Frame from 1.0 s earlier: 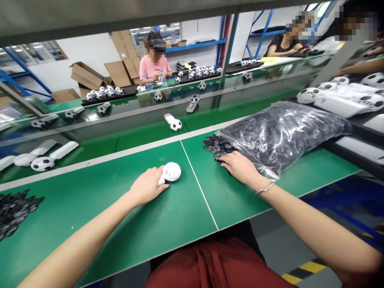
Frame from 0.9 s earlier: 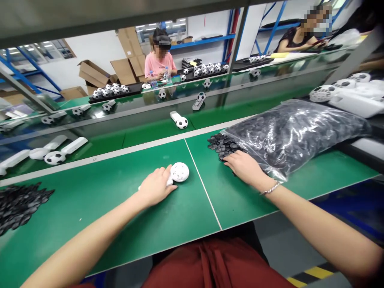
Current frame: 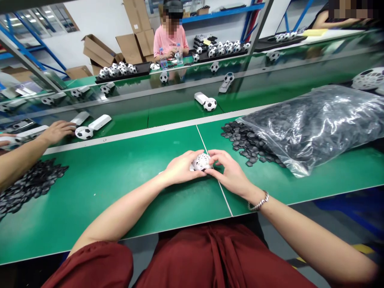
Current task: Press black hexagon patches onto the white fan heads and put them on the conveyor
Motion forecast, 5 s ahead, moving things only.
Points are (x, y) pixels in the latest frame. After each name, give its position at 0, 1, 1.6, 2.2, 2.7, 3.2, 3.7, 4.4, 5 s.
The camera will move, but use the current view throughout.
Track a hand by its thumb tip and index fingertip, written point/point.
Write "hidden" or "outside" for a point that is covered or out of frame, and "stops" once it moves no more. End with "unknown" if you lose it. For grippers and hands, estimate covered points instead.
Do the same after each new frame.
white football-pattern handheld fan: (197, 163) (201, 168) (200, 165) (200, 164) (201, 163) (204, 162) (204, 162) (205, 160) (205, 158)
black hexagon patch: hidden (250, 161) (220, 175) (216, 174) (215, 176) (209, 178) (203, 178) hidden hidden
black hexagon patch: hidden hidden hidden hidden (252, 157) (246, 165) (216, 178) stops
left hand: (206, 174)/(204, 151) (201, 174)/(213, 157) (206, 181)/(216, 157) (220, 179)/(215, 159) (216, 180)/(217, 160) (217, 184)/(218, 162) (212, 185)/(220, 168) (217, 181)/(221, 170) (217, 180)/(221, 169)
right hand: (208, 170)/(209, 166) (250, 164)/(250, 163) (225, 175)/(219, 177) (219, 173)/(217, 162) (248, 159)/(248, 159) (246, 163)/(247, 165) (221, 176)/(216, 179) (216, 176)/(219, 178) (216, 176)/(219, 175)

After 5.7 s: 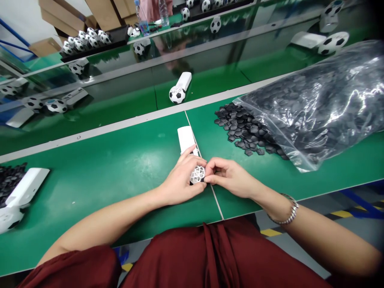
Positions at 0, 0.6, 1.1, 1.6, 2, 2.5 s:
black hexagon patch: hidden hidden (244, 147) (230, 145) (199, 166) (184, 172)
left hand: (204, 182)/(209, 170) (200, 188)/(206, 175) (191, 187)/(189, 163) (181, 181)/(185, 161) stops
right hand: (204, 178)/(208, 177) (245, 148)/(244, 146) (247, 147)/(248, 147) (237, 146)/(227, 147) (204, 167)/(197, 167) (191, 173)/(184, 175)

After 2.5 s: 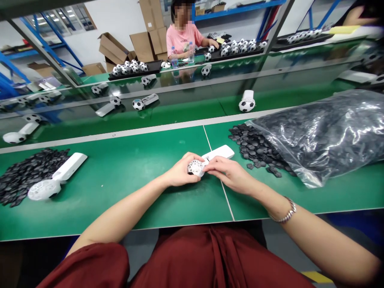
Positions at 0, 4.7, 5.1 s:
white football-pattern handheld fan: (208, 161) (201, 103) (201, 103)
white football-pattern handheld fan: hidden (161, 162) (208, 163)
black hexagon patch: hidden (243, 157) (234, 165)
left hand: (199, 179)/(204, 163) (154, 172)/(166, 160) (213, 178)/(209, 156)
right hand: (210, 171)/(203, 172) (247, 160)/(245, 158) (237, 167)/(235, 167)

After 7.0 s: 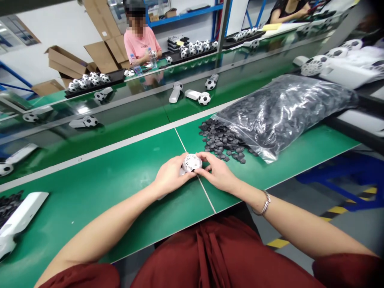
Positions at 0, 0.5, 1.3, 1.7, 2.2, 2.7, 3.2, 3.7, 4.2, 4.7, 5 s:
black hexagon patch: hidden (226, 156) (209, 169) (202, 173) (200, 172) (199, 174) (184, 176) (187, 181) (185, 182) hidden hidden
black hexagon patch: hidden hidden hidden hidden hidden hidden (218, 161) (214, 166) (203, 177) (195, 178) (197, 178)
left hand: (196, 173)/(191, 156) (185, 173)/(194, 155) (198, 182)/(196, 156) (204, 180)/(196, 157) (201, 174)/(196, 157) (204, 177)/(197, 160) (201, 184)/(202, 163) (195, 186)/(201, 165) (192, 188)/(201, 167) (199, 183)/(200, 168) (199, 183)/(200, 167)
right hand: (198, 168)/(196, 157) (227, 158)/(226, 159) (212, 169)/(210, 170) (203, 173)/(201, 172) (200, 173)/(204, 171) (218, 160)/(217, 157) (224, 158)/(218, 157) (219, 165)/(214, 165) (207, 176)/(204, 178) (197, 177)/(198, 176) (196, 176)/(200, 170)

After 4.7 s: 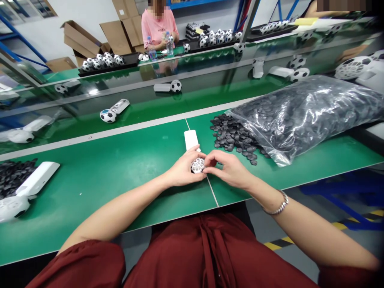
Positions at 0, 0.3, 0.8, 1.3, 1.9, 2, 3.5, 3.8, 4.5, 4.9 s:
white football-pattern handheld fan: (195, 154) (197, 153) (196, 155) (193, 152) (195, 154) (194, 155) (157, 119) (135, 108) (150, 102) (150, 102)
white football-pattern handheld fan: (29, 130) (29, 130) (29, 130) (29, 130) (29, 130) (29, 130) (29, 130) (29, 130) (97, 101) (123, 134)
crumpled clear plastic wrap: (43, 124) (43, 124) (43, 124) (43, 124) (43, 124) (43, 124) (43, 124) (43, 124) (86, 105) (93, 145)
black hexagon patch: (203, 170) (204, 170) (198, 170) (187, 168) (185, 170) (183, 170) hidden hidden hidden hidden
black hexagon patch: hidden hidden hidden hidden (230, 147) (220, 153) hidden hidden hidden hidden
left hand: (205, 175)/(209, 161) (206, 175)/(209, 160) (204, 178)/(202, 157) (190, 174)/(196, 156) (185, 174)/(197, 158) (183, 174)/(195, 158) (160, 133)/(158, 125) (131, 106)/(133, 105) (133, 131)/(127, 125) (148, 156)/(158, 141)
right hand: (205, 169)/(207, 168) (204, 168)/(209, 163) (225, 158)/(223, 158) (230, 152)/(229, 147) (232, 151)/(229, 152) (222, 153)/(219, 154) unknown

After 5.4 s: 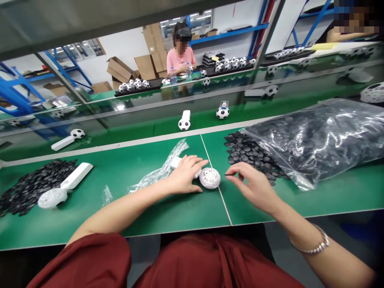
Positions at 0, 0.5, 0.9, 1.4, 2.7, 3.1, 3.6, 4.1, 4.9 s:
white football-pattern handheld fan: (198, 173) (190, 172) (192, 168) (204, 171) (215, 168) (213, 171) (207, 169) (202, 170) (201, 167)
crumpled clear plastic wrap: (157, 172) (128, 158) (158, 101) (198, 114) stops
black hexagon patch: (229, 175) (229, 175) (230, 175) (230, 176) (211, 181) (210, 184) (203, 180) stops
black hexagon patch: hidden hidden hidden hidden (249, 168) (249, 173) (223, 176) (223, 181) (216, 182)
left hand: (201, 192)/(208, 163) (134, 145)/(136, 146) (169, 119)/(165, 106) (203, 186)/(209, 166) (206, 182)/(216, 167) (214, 190)/(216, 166) (208, 189)/(214, 165) (211, 190)/(214, 166) (218, 187)/(214, 167)
right hand: (227, 177)/(225, 177) (200, 181)/(198, 184) (204, 180)/(201, 182) (231, 176)/(231, 177) (248, 169)/(248, 168) (248, 173)/(252, 175) (228, 179)/(221, 178) (225, 182)/(220, 180) (218, 181)/(219, 181)

